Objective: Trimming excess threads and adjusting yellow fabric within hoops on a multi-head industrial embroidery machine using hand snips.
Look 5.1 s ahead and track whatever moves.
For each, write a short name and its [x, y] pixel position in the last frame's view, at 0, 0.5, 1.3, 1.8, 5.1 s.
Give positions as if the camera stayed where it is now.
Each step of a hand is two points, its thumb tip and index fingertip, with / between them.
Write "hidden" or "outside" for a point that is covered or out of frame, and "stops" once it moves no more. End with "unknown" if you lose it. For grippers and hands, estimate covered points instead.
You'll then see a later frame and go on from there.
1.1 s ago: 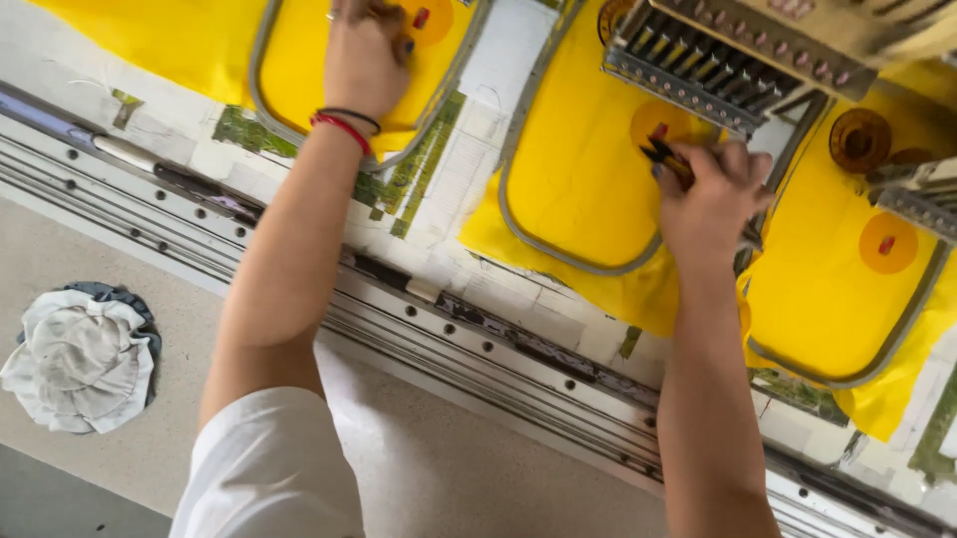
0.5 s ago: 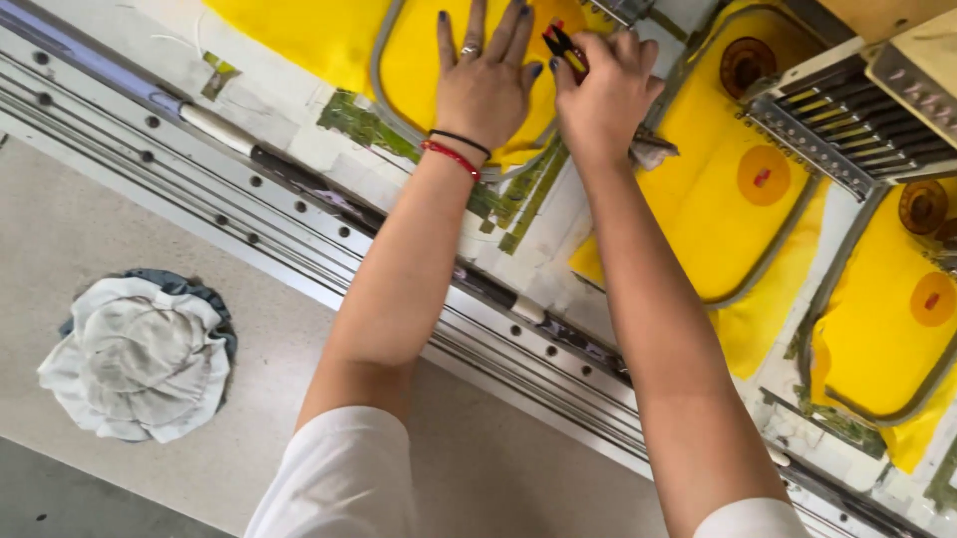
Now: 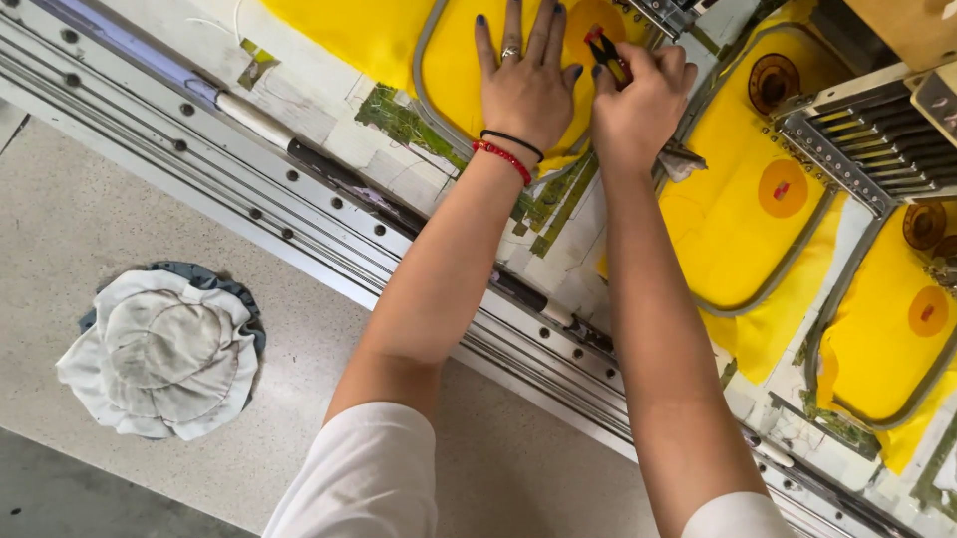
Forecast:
black hand thread snips: [610, 58] [610, 59] [635, 59] [618, 88] hidden
left hand: [581, 63]/[563, 6] [577, 76]/[560, 16] [588, 73]/[580, 17] [530, 56]/[552, 4] [822, 524]/[826, 530]
right hand: [609, 71]/[619, 44] [607, 69]/[617, 45] [632, 57]/[642, 47] [607, 89]/[624, 65] outside

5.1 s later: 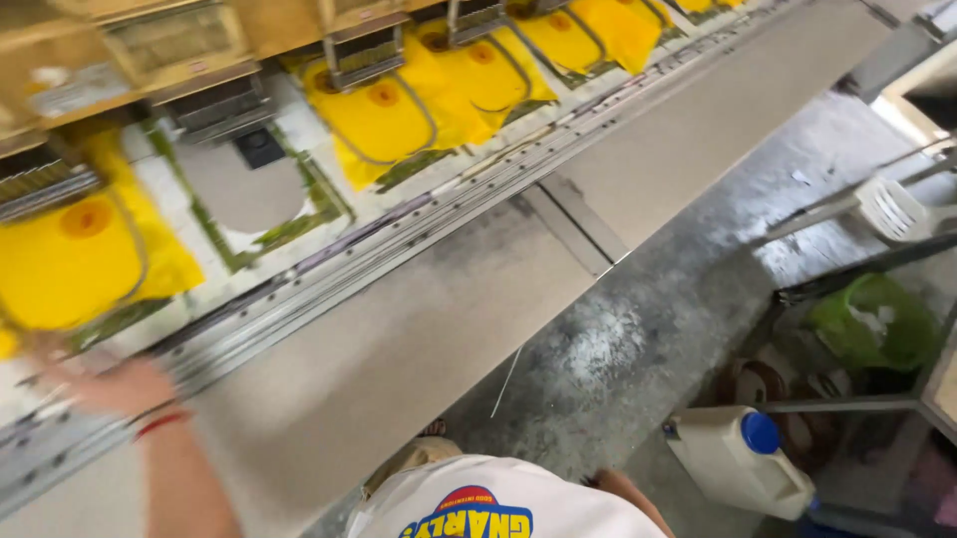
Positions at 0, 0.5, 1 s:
left hand: [90, 354]/[48, 365] [654, 225]/[673, 201] [647, 181]/[646, 148]

